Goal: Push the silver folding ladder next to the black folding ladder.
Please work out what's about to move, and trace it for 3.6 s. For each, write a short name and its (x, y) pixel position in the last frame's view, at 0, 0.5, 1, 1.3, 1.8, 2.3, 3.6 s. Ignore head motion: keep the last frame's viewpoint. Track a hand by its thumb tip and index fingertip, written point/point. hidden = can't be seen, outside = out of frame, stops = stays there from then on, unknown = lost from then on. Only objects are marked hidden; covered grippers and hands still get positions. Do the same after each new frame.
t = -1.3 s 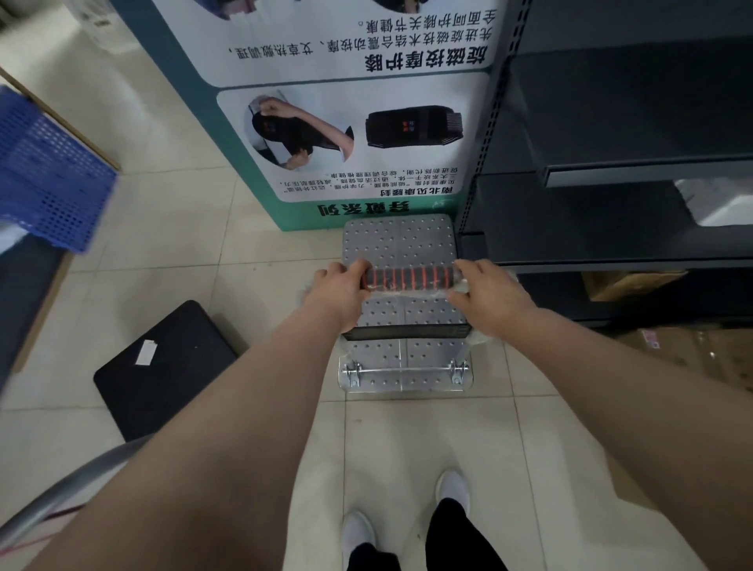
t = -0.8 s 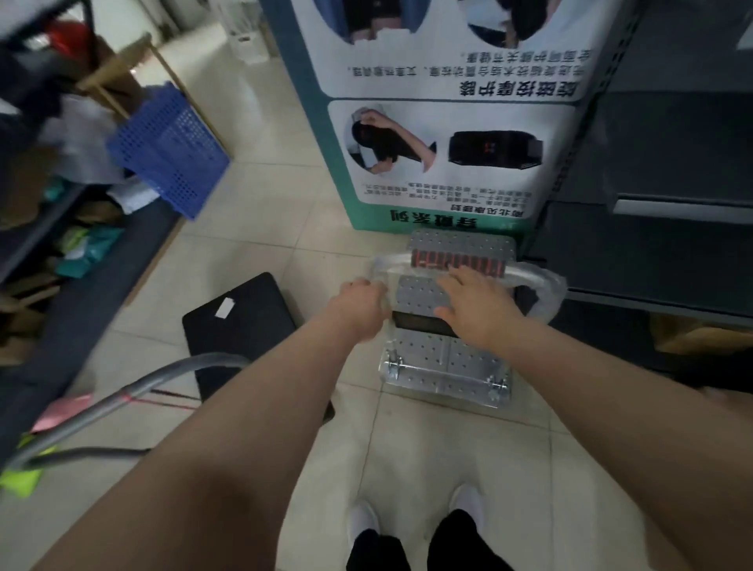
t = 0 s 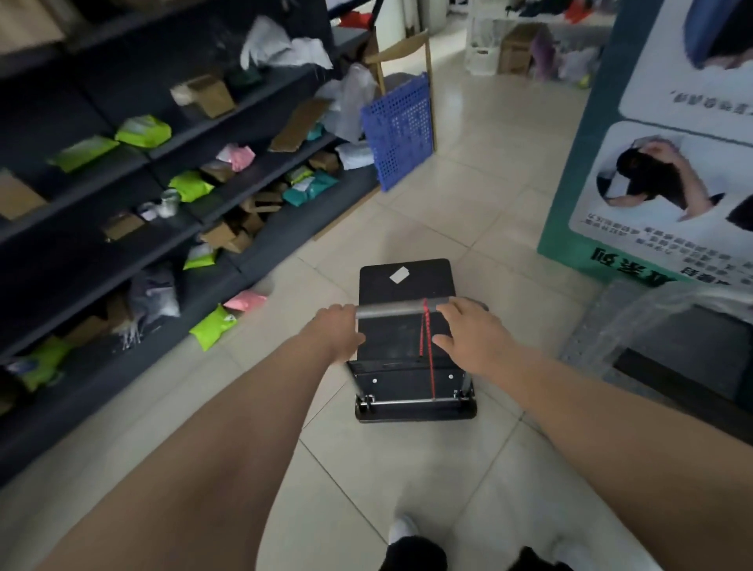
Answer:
black folding platform cart: (409, 336) (405, 324) (405, 314) (408, 310) (447, 313) (490, 301) (523, 257)
left hand: (361, 333)/(351, 311) (360, 326)/(357, 305) (360, 312)/(363, 297) (352, 303)/(363, 288) (393, 292)/(401, 281) (441, 268)/(450, 261) (485, 220)/(499, 213)
right hand: (434, 335)/(441, 304) (424, 315)/(429, 295) (433, 296)/(442, 294) (426, 300)/(437, 299) (464, 303)/(473, 301) (515, 289)/(523, 285) (561, 236)/(567, 237)

